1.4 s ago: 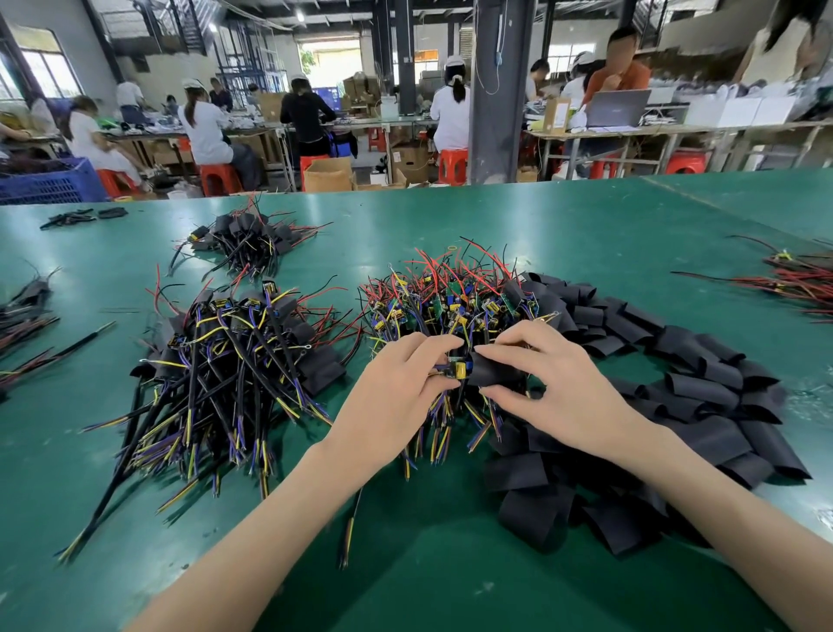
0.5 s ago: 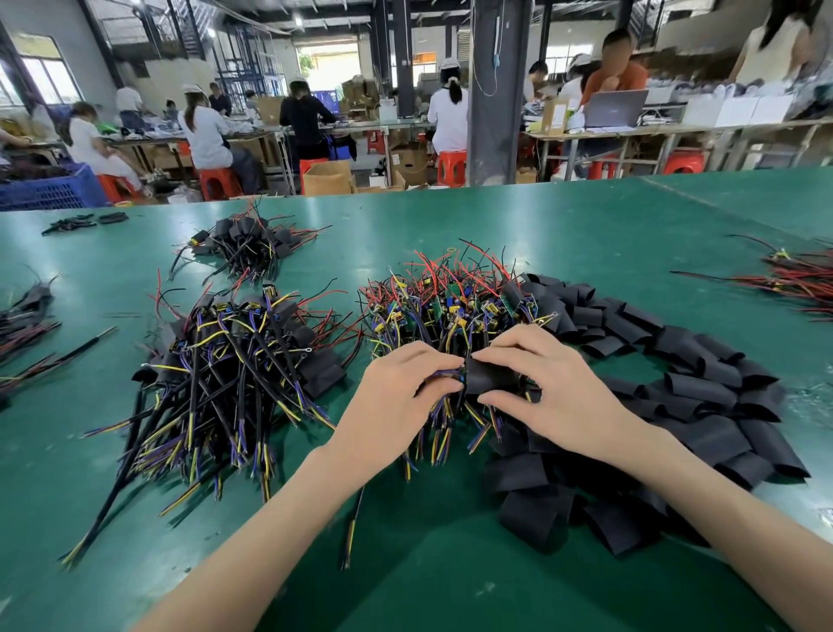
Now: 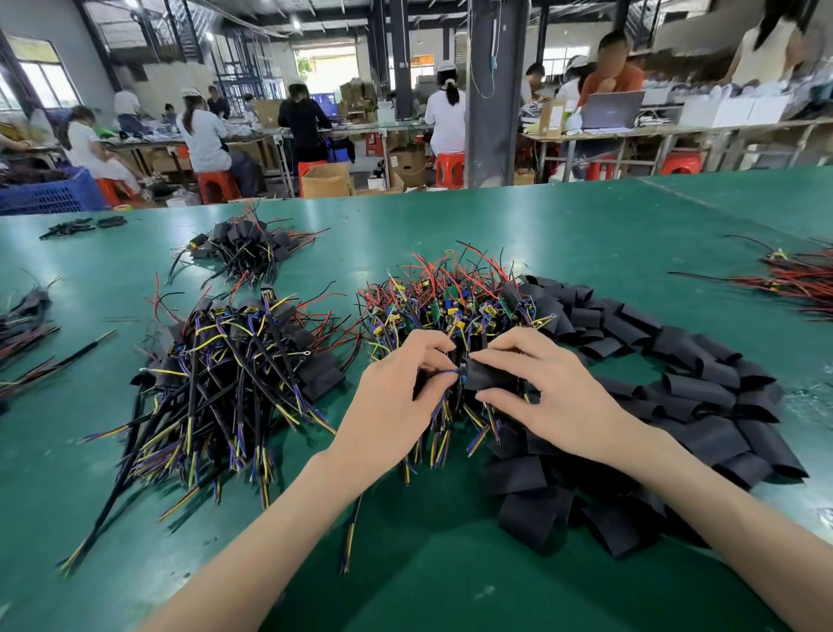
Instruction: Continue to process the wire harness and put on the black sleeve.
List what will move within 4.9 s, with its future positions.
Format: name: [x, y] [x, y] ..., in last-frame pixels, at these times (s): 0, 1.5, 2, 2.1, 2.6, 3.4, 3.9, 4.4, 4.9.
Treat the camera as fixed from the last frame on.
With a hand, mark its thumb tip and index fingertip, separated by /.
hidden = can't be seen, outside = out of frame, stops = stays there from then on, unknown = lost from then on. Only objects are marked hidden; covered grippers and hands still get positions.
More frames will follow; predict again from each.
wire harness with small circuit board: [461, 374] [459, 377] [410, 337] [344, 296] [235, 306] [240, 313] stops
black sleeve: [487, 374] [481, 378] [434, 329] [371, 283] [248, 292] stops
wire harness with small circuit board: hidden hidden hidden hidden hidden hidden hidden [407, 297] [431, 273]
black sleeve: hidden hidden hidden hidden [569, 365] [580, 342] [574, 339] [572, 342] [563, 343]
left hand: [451, 374]/[450, 346] [448, 375]/[459, 370] [400, 336]/[408, 335] [334, 296]/[340, 293] [229, 316]/[214, 296] [431, 295]/[437, 298] [412, 299]/[383, 280] [401, 287]/[391, 301] [430, 274]/[426, 275]
right hand: [479, 396]/[475, 355] [477, 393]/[469, 355] [515, 332]/[518, 304] [567, 327]/[561, 311] [559, 374]/[554, 347] [560, 349]/[572, 321] [558, 347]/[562, 315] [554, 353]/[558, 321] [547, 354]/[554, 320]

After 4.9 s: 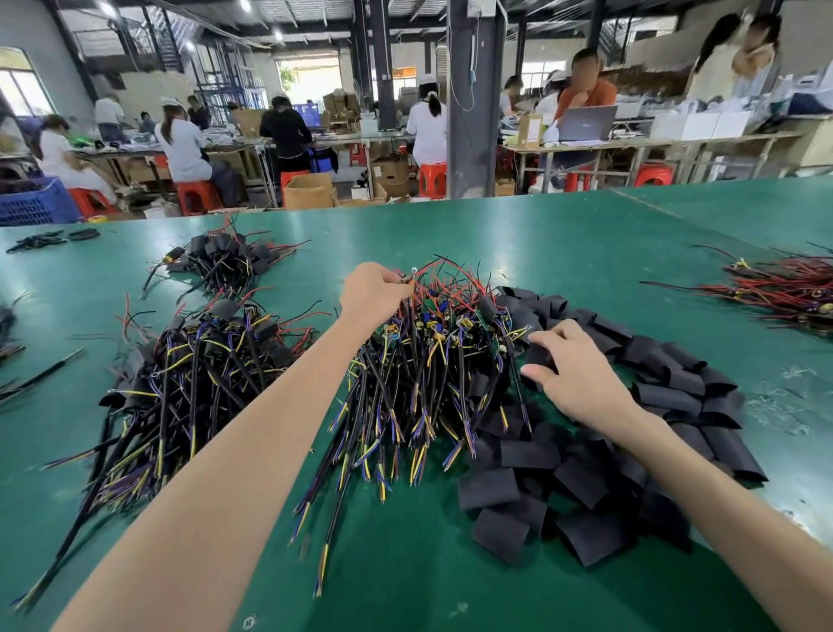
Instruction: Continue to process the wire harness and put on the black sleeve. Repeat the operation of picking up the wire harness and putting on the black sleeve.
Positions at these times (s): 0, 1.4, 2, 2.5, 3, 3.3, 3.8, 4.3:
wire harness with small circuit board: [407, 287] [389, 292] [381, 351] [388, 361] [407, 380] [408, 381] [420, 378] [437, 382]
black sleeve: [538, 354] [520, 348] [509, 356] [505, 347] [511, 344] [509, 346] [481, 367] [468, 382]
left hand: [407, 288]/[403, 289] [413, 292]/[410, 288] [385, 345]/[389, 337] [396, 356]/[401, 347] [412, 375]/[418, 367] [414, 378]/[418, 367] [418, 385]/[420, 359] [432, 391]/[432, 368]
right hand: [522, 366]/[529, 332] [509, 367]/[511, 332] [497, 370]/[493, 336] [491, 365]/[491, 331] [496, 365]/[491, 329] [497, 368]/[489, 329] [470, 388]/[467, 343] [455, 398]/[451, 359]

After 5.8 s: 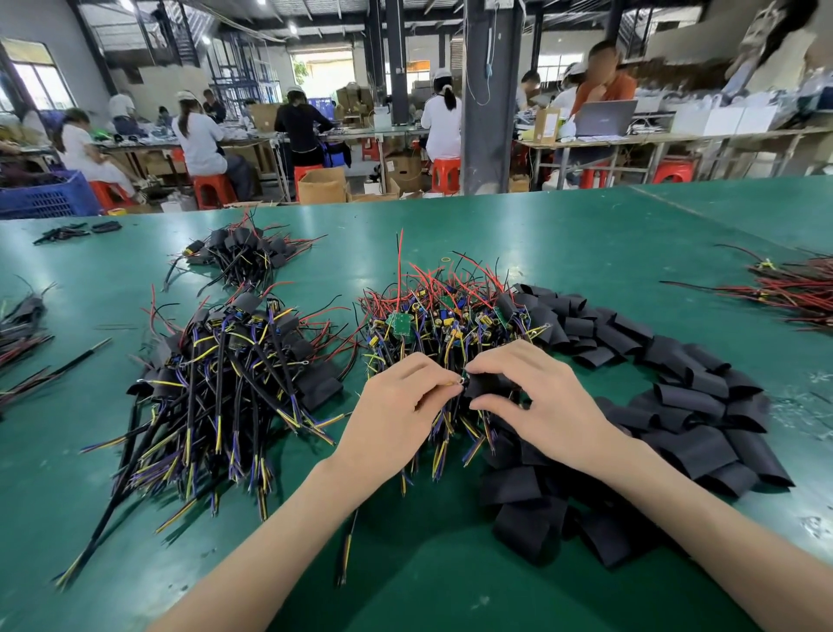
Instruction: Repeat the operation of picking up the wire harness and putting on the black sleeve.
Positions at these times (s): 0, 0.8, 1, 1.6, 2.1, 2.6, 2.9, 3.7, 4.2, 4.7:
wire harness with small circuit board: [463, 384] [258, 278] [239, 321] [238, 333] stops
black sleeve: [487, 386] [293, 255] [249, 309] stops
wire harness with small circuit board: [400, 323] [400, 323] [400, 323] [400, 323] [422, 301] [389, 164] [412, 225] [429, 344] [427, 341] [434, 352]
black sleeve: hidden hidden hidden [596, 362] [591, 368] [587, 350] [571, 330] [544, 343] [542, 336] [545, 333]
left hand: [451, 382]/[454, 381] [266, 275]/[249, 240] [221, 316]/[228, 297] [359, 320]/[369, 311] [424, 300]/[416, 297] [370, 169]/[388, 146] [421, 225]/[424, 212] [416, 351]/[418, 349] [408, 358]/[418, 342] [409, 375]/[428, 351]
right hand: [470, 399]/[469, 368] [619, 370]/[594, 356] [606, 372]/[589, 354] [600, 372]/[588, 353] [585, 376]/[586, 354] [581, 357]/[597, 337] [558, 342]/[575, 317] [525, 360]/[528, 327] [531, 354]/[538, 323] [529, 350]/[538, 321]

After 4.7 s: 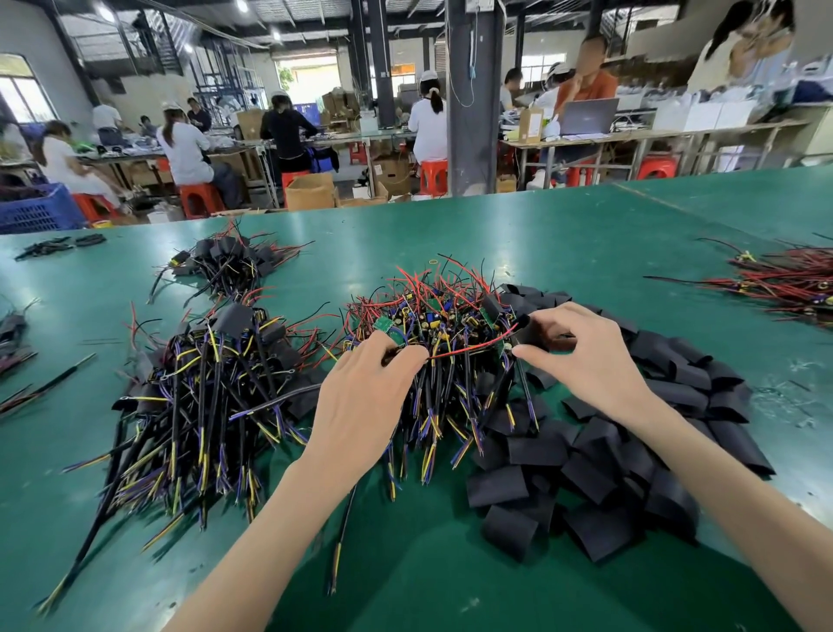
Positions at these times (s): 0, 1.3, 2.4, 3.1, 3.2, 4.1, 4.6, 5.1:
wire harness with small circuit board: [419, 357] [448, 378] [440, 381] [218, 317] [218, 318] [213, 328] stops
black sleeve: [528, 334] [481, 376] [467, 389] [227, 302] stops
wire harness with small circuit board: hidden hidden hidden hidden hidden [383, 343] [355, 232] [396, 329]
black sleeve: hidden hidden hidden hidden hidden hidden [542, 364] [535, 341]
left hand: [395, 380]/[414, 356] [441, 386]/[444, 385] [440, 388]/[440, 377] [224, 330]/[208, 304] [219, 327]/[202, 301] [386, 334]/[372, 352] [354, 227]/[361, 208] [381, 345]/[393, 314]
right hand: [514, 351]/[522, 322] [471, 394]/[467, 360] [462, 404]/[451, 364] [556, 362]/[541, 347] [553, 366]/[536, 348] [549, 379]/[541, 373] [549, 377]/[538, 363] [532, 356]/[532, 331]

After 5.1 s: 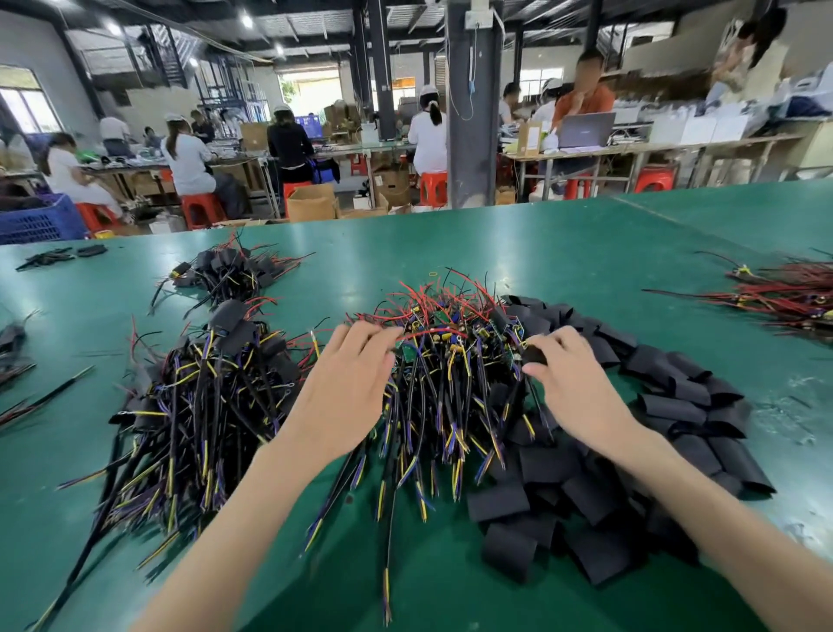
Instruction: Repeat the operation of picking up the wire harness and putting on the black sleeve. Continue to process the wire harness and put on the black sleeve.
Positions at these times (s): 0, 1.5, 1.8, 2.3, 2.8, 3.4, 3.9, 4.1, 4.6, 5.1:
wire harness with small circuit board: [394, 344] [438, 396] [424, 403] [435, 387] [439, 388] [441, 397] [439, 405] [437, 402] [436, 409] [430, 416]
black sleeve: [534, 356] [470, 392] [475, 394] [484, 373] [473, 393] [472, 400] [467, 408] [463, 403] [456, 414] [450, 414]
left hand: [379, 360]/[392, 329] [400, 429]/[452, 352] [435, 403]/[413, 342] [414, 394]/[414, 399] [421, 390]/[426, 394] [428, 397]/[432, 406] [430, 404]/[433, 414] [428, 401]/[433, 412] [434, 413]/[429, 424] [436, 421]/[440, 410]
right hand: [532, 371]/[531, 346] [461, 408]/[452, 351] [462, 398]/[449, 350] [476, 390]/[470, 353] [463, 409]/[451, 369] [460, 413]/[452, 376] [453, 423]/[447, 387] [455, 420]/[447, 379] [450, 427]/[440, 391] [446, 425]/[432, 396]

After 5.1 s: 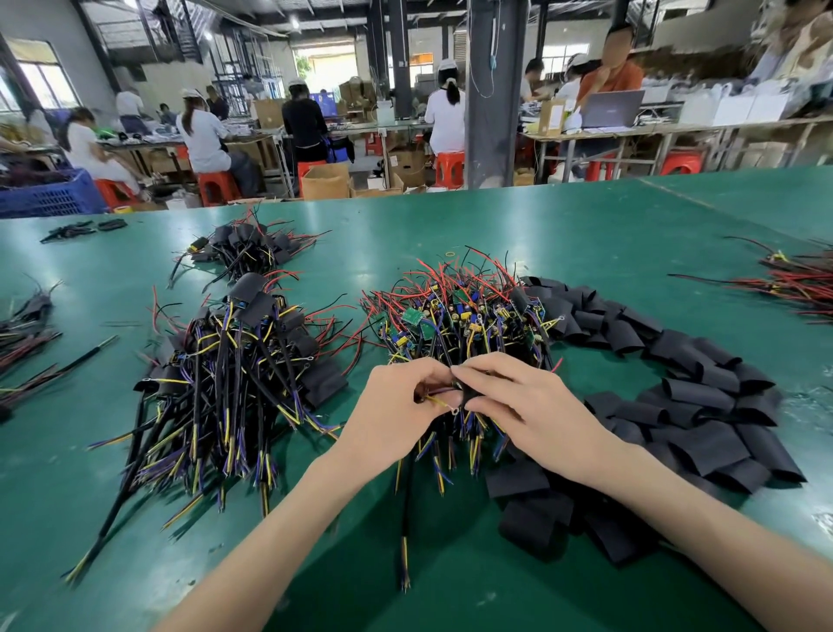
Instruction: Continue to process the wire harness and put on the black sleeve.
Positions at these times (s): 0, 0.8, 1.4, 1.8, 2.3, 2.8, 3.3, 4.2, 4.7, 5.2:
wire harness with small circuit board: [450, 391] [454, 380] [346, 313] [232, 305] [235, 309] stops
black sleeve: [472, 388] [477, 380] [376, 293] [244, 288] [253, 288] stops
wire harness with small circuit board: hidden hidden hidden hidden hidden [423, 313] [420, 287] [399, 323] [418, 344] [431, 383]
black sleeve: hidden hidden hidden hidden [613, 339] [609, 320] [600, 318] [543, 346] [530, 348] [507, 367]
left hand: [456, 396]/[461, 385] [449, 381]/[451, 377] [350, 305]/[351, 276] [215, 320]/[222, 272] [273, 311]/[251, 282] [426, 307]/[407, 326] [430, 280]/[396, 271] [404, 319]/[404, 325] [422, 342]/[424, 348] [427, 388]/[455, 346]
right hand: [467, 400]/[453, 371] [471, 397]/[463, 358] [618, 338]/[628, 315] [606, 351]/[628, 341] [624, 349]/[640, 336] [602, 333]/[627, 302] [587, 327]/[610, 292] [538, 362]/[527, 330] [527, 365]/[514, 333] [510, 382]/[492, 350]

